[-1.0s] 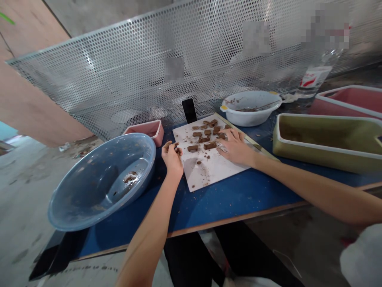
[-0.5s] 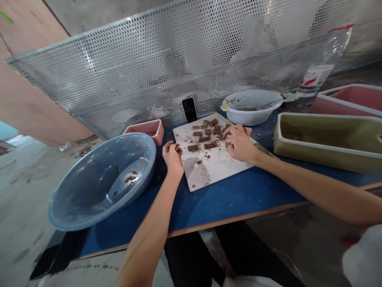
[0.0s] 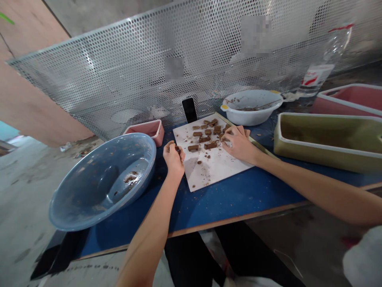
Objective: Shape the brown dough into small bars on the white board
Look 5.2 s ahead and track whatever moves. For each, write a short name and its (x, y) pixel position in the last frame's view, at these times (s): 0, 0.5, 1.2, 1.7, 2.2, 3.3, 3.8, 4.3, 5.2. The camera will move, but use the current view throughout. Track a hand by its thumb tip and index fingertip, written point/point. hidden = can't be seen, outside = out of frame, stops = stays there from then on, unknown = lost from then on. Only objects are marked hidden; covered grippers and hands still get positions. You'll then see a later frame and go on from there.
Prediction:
lump of brown dough: (177, 149) (177, 152) (180, 149) (182, 149) (180, 147) (179, 146) (180, 146) (195, 149) (215, 158)
left hand: (176, 142)/(173, 142) (174, 144)/(173, 143) (178, 136)/(177, 142) (181, 135)/(182, 141) (174, 134)/(182, 148) (182, 136)/(180, 140) (175, 134)/(183, 142) (208, 148)/(204, 144) (218, 154)/(212, 162)
right hand: (222, 143)/(222, 143) (222, 142)/(221, 142) (221, 144)/(221, 142) (221, 144)/(220, 143) (221, 144)/(220, 143) (220, 145)/(220, 144) (221, 145)/(220, 144) (215, 151)/(213, 143) (212, 161)/(214, 160)

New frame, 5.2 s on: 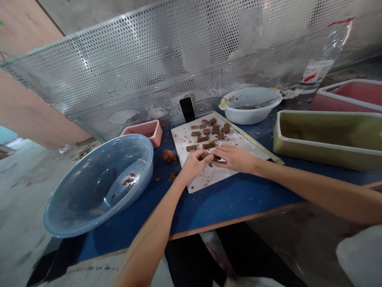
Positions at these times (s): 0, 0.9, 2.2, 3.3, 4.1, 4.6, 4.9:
lump of brown dough: (213, 159) (210, 160) (224, 184) (221, 175) (236, 190) (226, 166) (206, 148)
left hand: (216, 155)/(210, 163) (212, 150)/(207, 166) (182, 146)/(183, 142) (180, 144)/(180, 140) (180, 145)/(180, 141) (181, 145)/(182, 141) (196, 145)/(199, 144)
right hand: (211, 161)/(212, 160) (211, 163)/(213, 161) (217, 188)/(215, 184) (213, 176)/(211, 171) (238, 196)/(230, 190) (223, 172)/(223, 169) (204, 151)/(207, 147)

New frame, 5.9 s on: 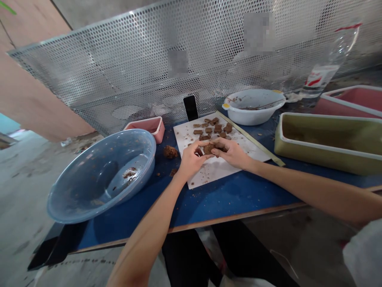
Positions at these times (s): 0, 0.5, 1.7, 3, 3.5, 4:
lump of brown dough: (208, 149) (211, 149) (210, 157) (206, 152) (187, 153) (188, 153)
left hand: (215, 154)/(208, 146) (214, 149)/(208, 146) (217, 158)/(214, 160) (211, 150)/(207, 152) (189, 134)/(186, 151) (195, 135)/(187, 146)
right hand: (210, 150)/(209, 147) (213, 146)/(208, 147) (210, 163)/(204, 152) (210, 157)/(203, 145) (212, 154)/(206, 143) (213, 154)/(205, 145)

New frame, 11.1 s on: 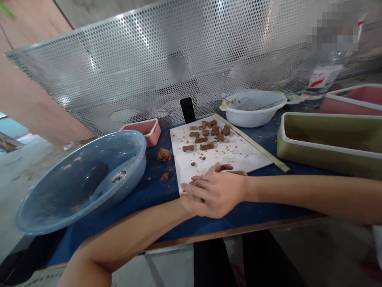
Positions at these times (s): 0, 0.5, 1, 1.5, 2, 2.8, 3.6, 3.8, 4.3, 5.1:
lump of brown dough: hidden hidden (232, 151) (224, 152) (220, 159) (224, 152) (219, 147) (220, 148) (221, 151) (218, 151)

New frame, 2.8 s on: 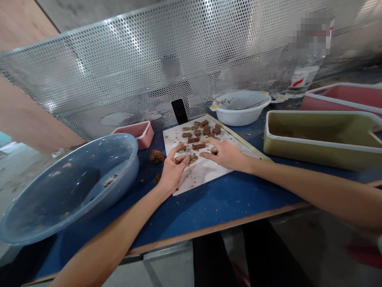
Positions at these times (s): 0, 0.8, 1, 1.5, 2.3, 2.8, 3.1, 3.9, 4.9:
right hand: (200, 154)/(199, 145) (203, 152)/(202, 129) (204, 151)/(202, 130) (202, 155)/(200, 132) (201, 155)/(208, 155) (202, 151)/(206, 151) (201, 152)/(206, 152) (202, 153)/(208, 154) (201, 151)/(214, 160)

